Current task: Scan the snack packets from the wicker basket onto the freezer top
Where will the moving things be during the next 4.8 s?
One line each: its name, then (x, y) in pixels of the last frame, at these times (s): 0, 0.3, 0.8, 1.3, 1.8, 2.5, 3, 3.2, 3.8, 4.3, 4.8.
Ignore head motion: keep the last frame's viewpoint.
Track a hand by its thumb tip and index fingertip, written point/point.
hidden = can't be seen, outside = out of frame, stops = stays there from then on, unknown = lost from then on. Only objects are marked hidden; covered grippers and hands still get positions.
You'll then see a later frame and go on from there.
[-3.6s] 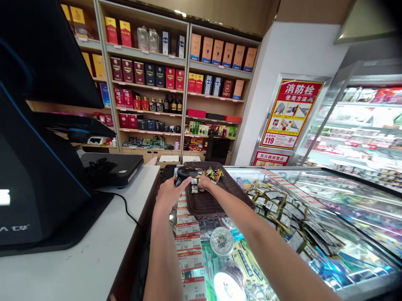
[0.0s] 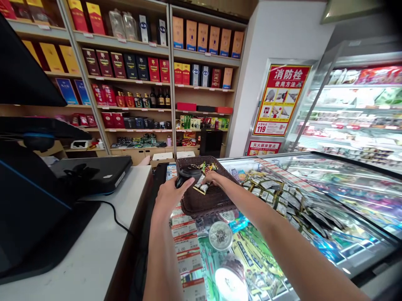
black handheld barcode scanner: (187, 174) (198, 173) (231, 182) (234, 187) (234, 186) (234, 183) (241, 191) (241, 188) (236, 181) (230, 178) (183, 174)
gold-edged snack packet: (202, 185) (232, 183) (257, 191) (261, 190) (263, 190) (262, 189) (261, 187) (261, 187) (265, 185) hidden hidden
left hand: (193, 179)/(186, 190) (205, 180)/(197, 187) (235, 193)/(222, 198) (237, 198)/(225, 201) (237, 198)/(221, 202) (238, 196)/(223, 197) (244, 202)/(228, 205) (244, 200)/(229, 204) (241, 194)/(225, 197) (235, 191)/(220, 195) (193, 177)/(180, 186)
right hand: (198, 176)/(203, 172) (232, 175)/(236, 176) (258, 182)/(255, 191) (262, 181)/(258, 190) (263, 181)/(261, 191) (263, 181)/(259, 188) (263, 183)/(257, 186) (261, 181)/(257, 187) (266, 181)/(262, 185) (294, 189)/(291, 191) (224, 179)/(226, 180)

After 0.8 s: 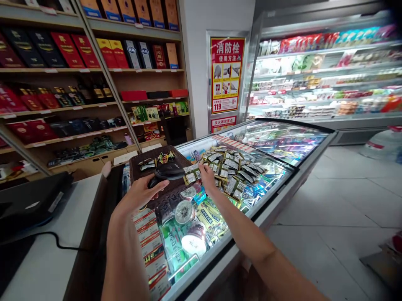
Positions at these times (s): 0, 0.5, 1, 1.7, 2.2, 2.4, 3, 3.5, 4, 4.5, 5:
black handheld barcode scanner: (166, 173) (171, 176) (170, 176) (168, 174) (176, 178) (176, 176) (170, 171) (164, 170) (122, 179) (108, 184) (117, 181)
gold-edged snack packet: (192, 173) (195, 171) (196, 170) (196, 170) (197, 168) (195, 168) (199, 166) hidden hidden hidden hidden
left hand: (169, 182)/(162, 190) (172, 186)/(167, 190) (171, 186)/(163, 193) (170, 184)/(162, 189) (177, 187)/(168, 193) (177, 186)/(169, 192) (173, 181)/(164, 188) (167, 180)/(160, 187) (132, 180)/(125, 191) (115, 188)/(113, 198) (126, 185)/(123, 194)
right hand: (200, 163)/(201, 171) (203, 161)/(203, 170) (204, 161)/(204, 170) (204, 161)/(203, 168) (205, 162)/(202, 166) (203, 162)/(202, 167) (206, 161)/(206, 164) (230, 159)/(229, 161) (171, 169)/(175, 170) (151, 168)/(149, 161) (162, 161)/(163, 163)

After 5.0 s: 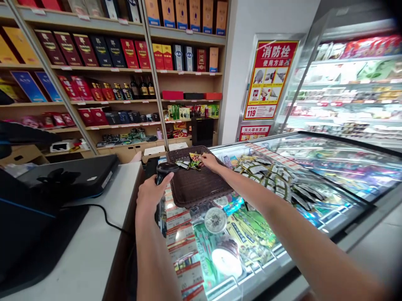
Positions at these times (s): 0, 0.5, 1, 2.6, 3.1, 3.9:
black handheld barcode scanner: (164, 170) (212, 163) (231, 180) (172, 158) (198, 164) (226, 163)
gold-edged snack packet: (196, 160) (244, 180) (250, 188) hidden hidden hidden
left hand: (172, 176)/(166, 184) (218, 174)/(207, 181) (238, 190)/(220, 196) (180, 161)/(173, 169) (206, 171)/(195, 176) (240, 174)/(220, 180)
right hand: (198, 157)/(199, 160) (244, 183)/(249, 173) (259, 181)/(256, 176) unknown

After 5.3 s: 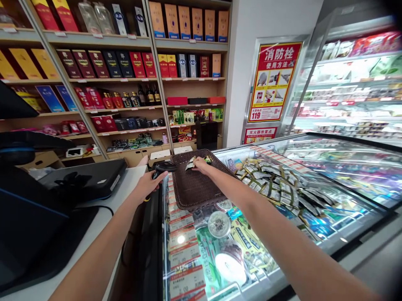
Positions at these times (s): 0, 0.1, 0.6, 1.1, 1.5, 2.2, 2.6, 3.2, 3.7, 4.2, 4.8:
black handheld barcode scanner: (163, 168) (166, 167) (211, 160) (227, 161) (214, 164) (181, 163) (179, 165) (201, 164) (238, 173) (214, 207) (212, 213)
gold-edged snack packet: hidden (193, 161) (251, 169) (287, 182) hidden hidden hidden hidden hidden hidden hidden
gold-edged snack packet: (207, 160) hidden hidden hidden hidden (201, 161) (200, 159) (230, 167) (267, 174) hidden hidden
left hand: (170, 172)/(163, 179) (174, 172)/(167, 179) (227, 171)/(212, 177) (251, 175)/(231, 181) (234, 175)/(218, 179) (188, 166)/(181, 173) (183, 169)/(177, 177) (213, 175)/(202, 182) (268, 193)/(241, 199) (232, 229)/(217, 221) (222, 234)/(214, 218)

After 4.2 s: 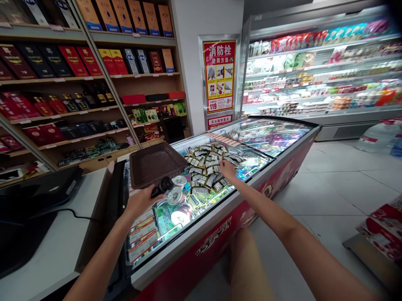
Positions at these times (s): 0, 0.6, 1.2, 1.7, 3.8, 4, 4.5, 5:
black handheld barcode scanner: (163, 186) (167, 193) (167, 190) (167, 195) stops
left hand: (165, 193)/(159, 193) (167, 202)/(163, 193) (169, 194)/(159, 177) (173, 180)/(146, 145) unknown
right hand: (219, 161)/(218, 166) (223, 170)/(224, 168) (201, 170)/(204, 156) (177, 177)/(185, 136) (203, 191)/(209, 182) (195, 187)/(199, 191) (174, 141)/(175, 161) (191, 150)/(189, 161)

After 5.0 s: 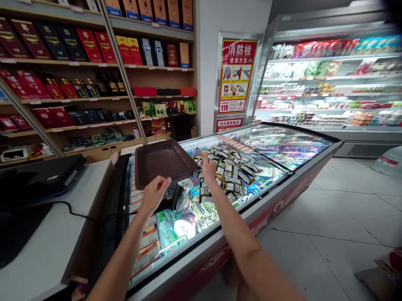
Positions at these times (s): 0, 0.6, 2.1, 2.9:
black handheld barcode scanner: (173, 199) (171, 193) (134, 151) (133, 147)
gold-edged snack packet: hidden hidden (192, 167) (175, 152)
left hand: (170, 179)/(166, 187) (167, 204)/(165, 195) (135, 158)/(134, 168) (135, 154)/(132, 163)
right hand: (206, 152)/(202, 165) (205, 168)/(213, 164) (198, 165)/(203, 167) (183, 148)/(188, 151)

